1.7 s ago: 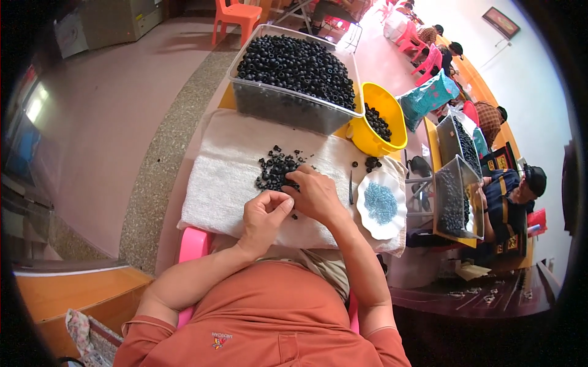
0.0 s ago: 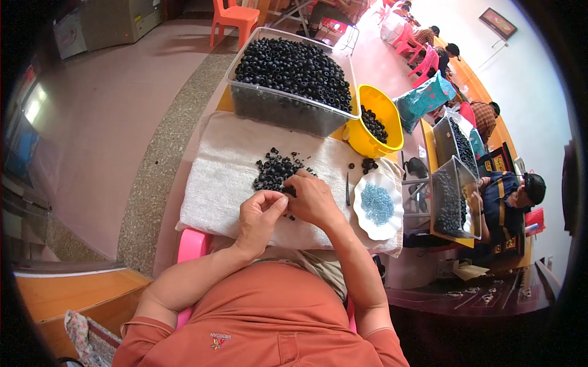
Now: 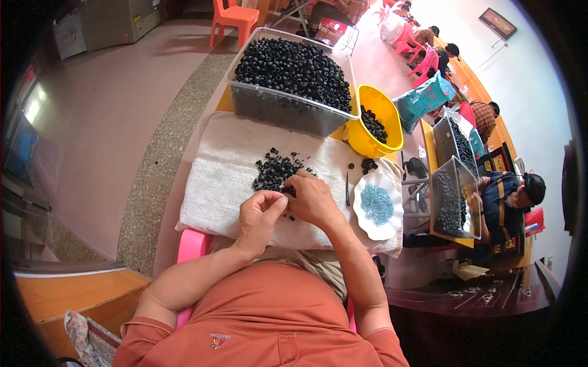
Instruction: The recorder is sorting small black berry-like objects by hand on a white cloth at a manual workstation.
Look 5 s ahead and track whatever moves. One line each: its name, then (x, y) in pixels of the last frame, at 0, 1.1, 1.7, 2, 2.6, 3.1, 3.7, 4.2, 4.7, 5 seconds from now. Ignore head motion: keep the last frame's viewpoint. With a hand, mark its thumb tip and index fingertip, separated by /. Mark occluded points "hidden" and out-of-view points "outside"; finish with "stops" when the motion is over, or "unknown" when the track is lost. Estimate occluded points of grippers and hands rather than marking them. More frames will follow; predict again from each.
small black plastic ring housing: hidden (299, 208) (303, 217) (304, 220) (304, 219) (303, 219) (304, 220) stops
tiny clear blue lens: hidden hidden hidden hidden hidden hidden hidden (367, 227) (357, 221) (346, 224)
left hand: (286, 200)/(285, 199) (290, 207)/(291, 203) (299, 220)/(300, 212) (301, 225)/(301, 216) (300, 223)/(300, 215) (300, 223)/(301, 216) (300, 224)/(301, 217) (300, 222)/(303, 216) stops
right hand: (287, 195)/(291, 187) (298, 215)/(296, 201) (349, 229)/(351, 220) (367, 227)/(374, 218) (363, 227)/(369, 219) (366, 232)/(367, 226) (375, 228)/(375, 221) (370, 228)/(373, 224) (358, 230)/(358, 222) (345, 230)/(344, 224)

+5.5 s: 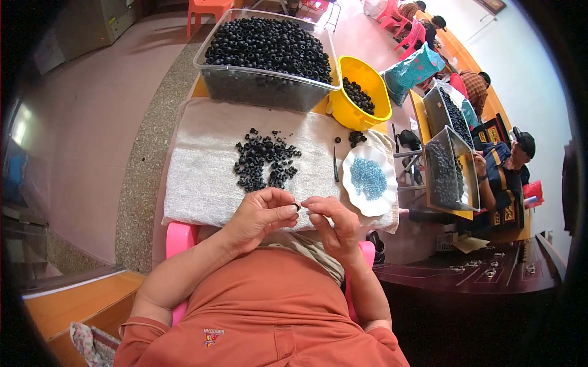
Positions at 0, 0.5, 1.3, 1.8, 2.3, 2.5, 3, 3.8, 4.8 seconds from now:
small black plastic ring housing: (297, 206) (298, 210) (303, 217) (301, 216) (296, 203) (296, 203) (294, 201) stops
left hand: (290, 208)/(291, 201) (291, 209)/(291, 202) (297, 218)/(299, 212) (297, 216)/(299, 211) (291, 206)/(291, 200) (291, 205)/(291, 200) (291, 203)/(290, 198) (289, 201)/(288, 197) (287, 199)/(286, 195)
right hand: (312, 213)/(311, 207) (305, 217)/(306, 208) (307, 215)/(305, 212) (304, 216)/(302, 210) (306, 190)/(304, 181) (289, 167)/(289, 158) (277, 157)/(276, 149) (297, 165)/(295, 156) (302, 174)/(299, 166)

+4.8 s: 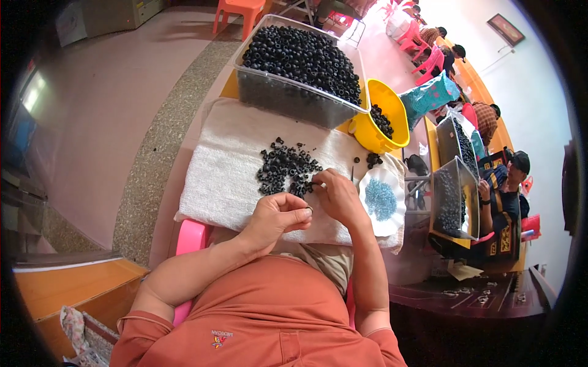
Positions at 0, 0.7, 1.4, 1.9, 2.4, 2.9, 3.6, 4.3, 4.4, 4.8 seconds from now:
small black plastic insert: (312, 183) (313, 188) (314, 193) (313, 194) (312, 194) (314, 202) (315, 215) hidden hidden hidden
right hand: (320, 188)/(318, 180) (321, 194)/(319, 187) (322, 199)/(320, 191) (322, 202)/(319, 193) (323, 203)/(319, 194) (320, 208)/(316, 202) (320, 218)/(317, 214) (315, 217)/(311, 211) (315, 215)/(311, 210) (313, 216)/(308, 206)

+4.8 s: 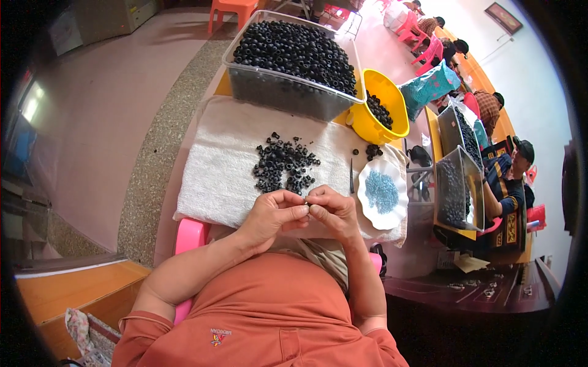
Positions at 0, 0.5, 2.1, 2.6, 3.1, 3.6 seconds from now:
right hand: (311, 210)/(306, 200) (299, 216)/(302, 194) stops

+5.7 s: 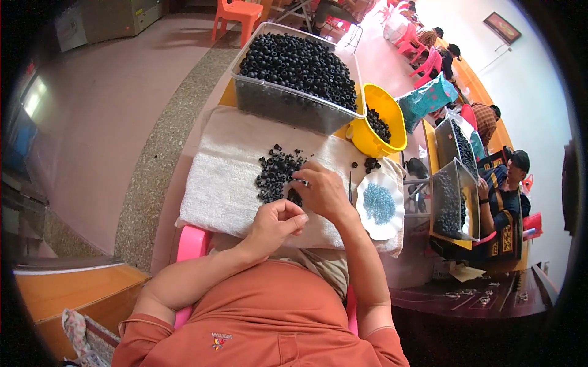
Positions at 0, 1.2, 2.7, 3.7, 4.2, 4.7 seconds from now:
small black plastic ring housing: hidden (299, 203) (302, 211) (306, 218) hidden hidden
tiny black plastic ring: (294, 180) (301, 192) (302, 209) hidden hidden hidden
left hand: (305, 218)/(304, 217) (297, 204)/(296, 202) (298, 210)/(298, 205) (301, 217)/(298, 213) (306, 224)/(303, 217) (305, 222)/(303, 216)
right hand: (299, 183)/(300, 176) (305, 198)/(303, 189) (303, 217)/(302, 207) (307, 226)/(305, 217) (310, 231)/(306, 224) (309, 232)/(308, 224)

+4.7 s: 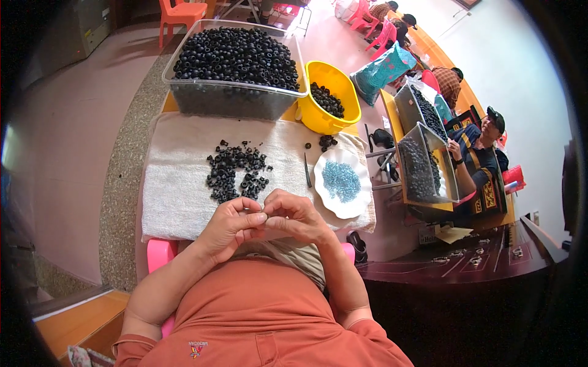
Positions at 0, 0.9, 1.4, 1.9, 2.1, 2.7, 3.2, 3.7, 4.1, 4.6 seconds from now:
right hand: (268, 223)/(266, 215) (265, 222)/(261, 212) (266, 222)/(262, 211) (267, 217)/(263, 208) (266, 218)/(262, 206) (264, 219)/(263, 208) (353, 205)/(351, 199) (347, 202)/(346, 198) (344, 202)/(343, 199) (341, 207)/(342, 203)

